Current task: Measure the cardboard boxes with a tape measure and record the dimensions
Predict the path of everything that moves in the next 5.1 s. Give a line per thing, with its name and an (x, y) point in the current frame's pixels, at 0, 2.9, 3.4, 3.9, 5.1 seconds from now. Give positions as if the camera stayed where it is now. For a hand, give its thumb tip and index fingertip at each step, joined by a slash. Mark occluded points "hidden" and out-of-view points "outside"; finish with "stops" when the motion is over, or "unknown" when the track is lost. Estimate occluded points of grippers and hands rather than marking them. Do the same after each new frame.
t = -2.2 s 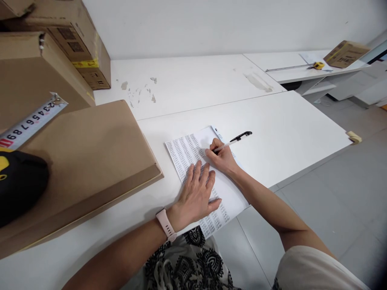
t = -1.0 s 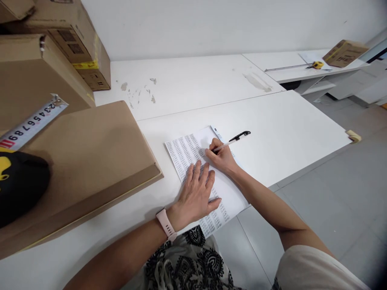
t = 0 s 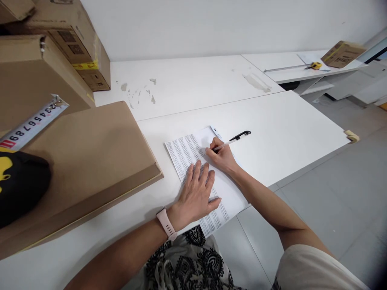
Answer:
black and clear pen: (230, 142) (238, 143) (236, 141) stops

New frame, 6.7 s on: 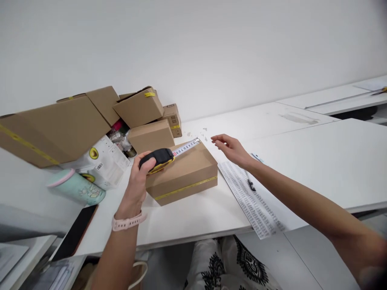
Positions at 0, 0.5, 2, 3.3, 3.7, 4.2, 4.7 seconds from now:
yellow and black tape measure: (157, 160) (173, 152) (119, 180) (204, 227) (210, 227) (221, 241) (222, 242)
left hand: (156, 158)/(153, 154) (172, 143)/(176, 148) (111, 171)/(118, 172) (198, 231)/(211, 218) (199, 219)/(216, 217) (217, 238)/(233, 234) (218, 238)/(231, 232)
right hand: (216, 142)/(211, 140) (209, 141)/(206, 142) (193, 148)/(192, 150) unknown

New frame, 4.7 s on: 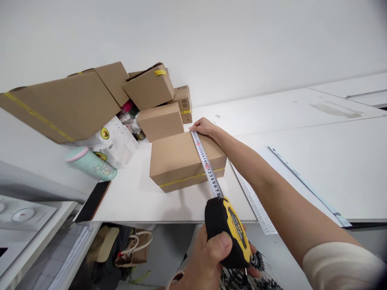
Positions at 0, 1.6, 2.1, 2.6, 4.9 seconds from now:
yellow and black tape measure: (227, 233) (149, 205) (134, 180) (153, 178) hidden
cardboard box with yellow tape band: (187, 161) (187, 161) (188, 155) (185, 140) (180, 140)
left hand: (227, 233)/(239, 226) (160, 211)/(150, 194) (134, 183)/(137, 170) (154, 178)/(159, 157) unknown
right hand: (189, 129)/(193, 132) (217, 134)/(211, 135) (218, 117)/(209, 122) (207, 110)/(208, 119) (212, 155)/(194, 149)

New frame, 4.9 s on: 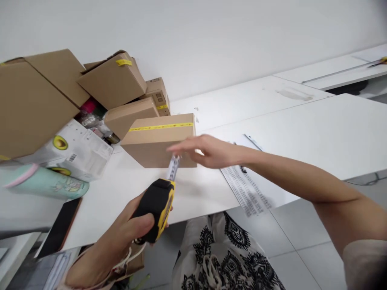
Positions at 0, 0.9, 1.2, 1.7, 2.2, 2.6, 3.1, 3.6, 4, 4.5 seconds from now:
black and clear pen: (241, 165) (248, 136) (266, 145) (267, 142) stops
right hand: (189, 153)/(170, 150) (246, 142)/(244, 139) (245, 141)/(244, 146) (242, 148)/(249, 150) (244, 152)/(251, 153) stops

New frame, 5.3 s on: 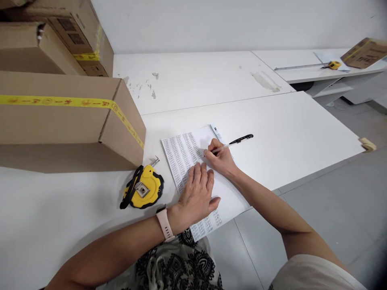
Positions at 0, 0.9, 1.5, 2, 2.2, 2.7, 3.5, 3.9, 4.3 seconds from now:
right hand: (204, 152)/(213, 154) (205, 152)/(212, 154) (205, 151)/(213, 153) (205, 152)/(213, 154) (206, 151)/(214, 154) (205, 145)/(212, 146) (204, 150)/(211, 154) stops

